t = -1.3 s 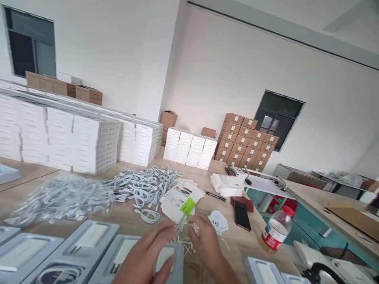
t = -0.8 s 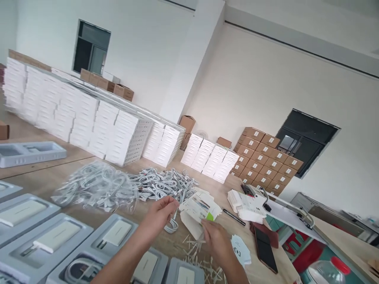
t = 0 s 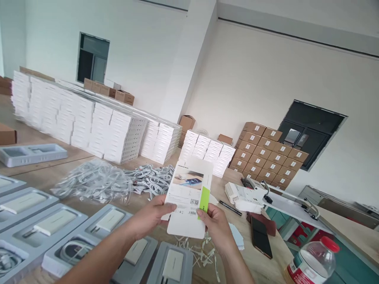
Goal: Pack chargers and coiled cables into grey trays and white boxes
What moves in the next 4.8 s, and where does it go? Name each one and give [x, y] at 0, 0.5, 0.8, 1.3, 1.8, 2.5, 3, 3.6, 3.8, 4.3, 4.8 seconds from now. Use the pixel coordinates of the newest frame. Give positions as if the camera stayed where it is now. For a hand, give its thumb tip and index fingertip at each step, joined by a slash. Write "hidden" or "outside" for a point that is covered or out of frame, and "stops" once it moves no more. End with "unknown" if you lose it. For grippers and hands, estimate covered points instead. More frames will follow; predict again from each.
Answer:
white and green printed retail box: [189, 196] [201, 187] [198, 194] [181, 237] [180, 256] [177, 262] [180, 262] [180, 266] [176, 264] stops
left hand: [180, 201]/[184, 196] [195, 212]/[196, 206] [191, 213]/[192, 209] [180, 213]/[186, 201] [186, 229]/[192, 219] [184, 237]/[193, 227] [184, 241]/[194, 227] [184, 245]/[193, 234] [182, 239]/[190, 227] [182, 238]/[191, 229] [183, 241]/[194, 226]
right hand: [199, 207]/[195, 200] [210, 202]/[205, 200] [211, 200]/[203, 200] [202, 225]/[196, 215] [208, 219]/[205, 224] [207, 227]/[205, 230] [207, 236]/[206, 242] [204, 243]/[200, 243] [208, 225]/[204, 225] [202, 239]/[198, 234] [212, 224]/[208, 228]

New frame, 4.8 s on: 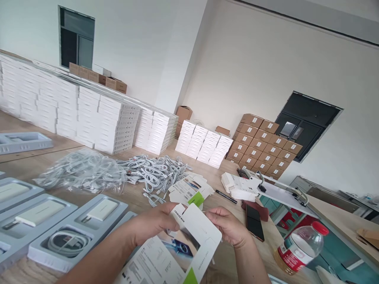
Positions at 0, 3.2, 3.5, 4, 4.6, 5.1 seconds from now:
white and green printed retail box: [172, 251] [142, 214] [145, 208] [147, 207] [154, 211] [164, 226]
stack of flat printed boxes: [191, 190] [188, 191] [188, 186] [185, 180] stops
left hand: [178, 230]/[190, 215] [144, 177]/[148, 161] [143, 177]/[147, 162] [144, 178]/[148, 161] [151, 178]/[154, 162] [166, 196]/[171, 181]
right hand: [208, 213]/[204, 217] [199, 183]/[201, 184] [200, 179]/[202, 181] [197, 180]/[198, 183] [200, 200]/[201, 199] [211, 191]/[209, 194]

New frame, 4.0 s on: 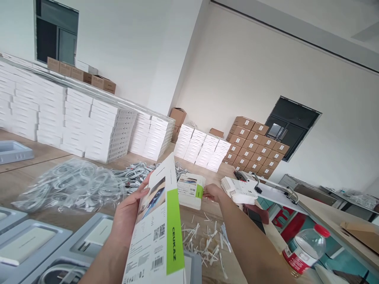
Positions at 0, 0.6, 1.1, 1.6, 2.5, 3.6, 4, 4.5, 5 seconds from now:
white and green printed retail box: [157, 227] [166, 231] [177, 246] [185, 274] [189, 280] [184, 271] [189, 262] [190, 259] [188, 258]
small white hang tab: hidden hidden [214, 200] [202, 226] [199, 234] [197, 224] [202, 221] [199, 217] [197, 220]
left hand: [153, 193]/[154, 173] [160, 193]/[160, 174] [177, 212]/[178, 193] [200, 230]/[201, 240] [200, 237]/[200, 254] [193, 220]/[190, 236] [195, 220]/[193, 223] [193, 222]/[197, 215] [192, 217]/[196, 211]
right hand: [199, 188]/[200, 190] [204, 208]/[205, 207] [216, 199]/[214, 203] [204, 220]/[201, 225] [202, 230]/[203, 247] [213, 215]/[207, 217] [209, 217]/[206, 218] [210, 214]/[205, 216] [208, 218]/[201, 224]

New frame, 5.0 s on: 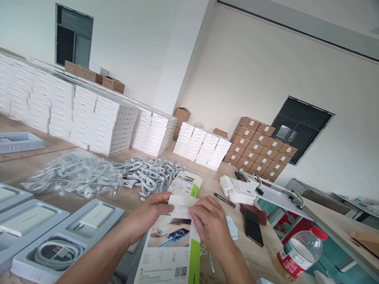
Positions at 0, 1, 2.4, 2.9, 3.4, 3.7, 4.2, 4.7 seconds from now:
white and green printed retail box: [171, 245] [169, 241] [176, 241] [169, 229] [175, 234] [178, 217] [178, 213] [180, 226]
left hand: [179, 206]/[184, 202] [183, 216]/[184, 205] [185, 207]/[178, 215] [165, 187]/[190, 203] [177, 211]/[193, 230] [179, 198]/[188, 202] [178, 190]/[160, 168] [175, 193]/[174, 180]
right hand: [195, 210]/[188, 215] [193, 216]/[189, 201] [197, 212]/[194, 199] [210, 198]/[210, 197] [203, 201]/[207, 211] [202, 203]/[195, 204] [204, 197]/[200, 187] [206, 199]/[202, 195]

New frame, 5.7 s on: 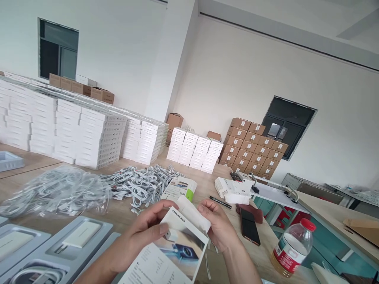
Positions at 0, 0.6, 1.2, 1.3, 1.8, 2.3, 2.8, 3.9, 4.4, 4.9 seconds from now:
white and green printed retail box: [172, 251] [169, 250] [160, 244] [159, 243] [166, 253] [170, 255] [161, 239] [165, 204] [165, 204] [167, 205]
small white paper leaflet: hidden hidden hidden hidden hidden hidden hidden [215, 231] [222, 224] hidden
left hand: [170, 221]/[178, 206] [172, 219]/[178, 197] [164, 205]/[168, 192] [163, 204]/[167, 192] [165, 226]/[174, 208] [166, 228]/[176, 212] [161, 201]/[162, 184] [148, 192]/[144, 191] [147, 192]/[142, 192] [151, 190]/[147, 196]
right hand: [198, 205]/[199, 209] [189, 217]/[192, 216] [192, 209]/[180, 202] [189, 212]/[178, 205] [186, 218]/[181, 222] [184, 219]/[186, 222] [192, 208]/[189, 202] [216, 236]/[216, 225] [225, 209]/[222, 216] [209, 210]/[200, 208]

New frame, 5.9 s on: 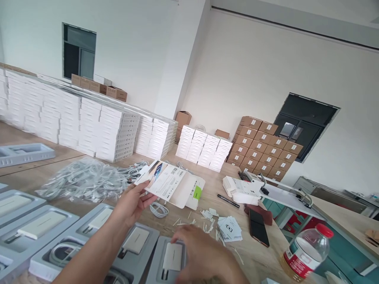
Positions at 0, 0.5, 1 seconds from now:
grey tray with charger and cable: [168, 264] [163, 264] [207, 219]
right hand: outside/[173, 245] outside/[162, 236] [218, 221]/[213, 190]

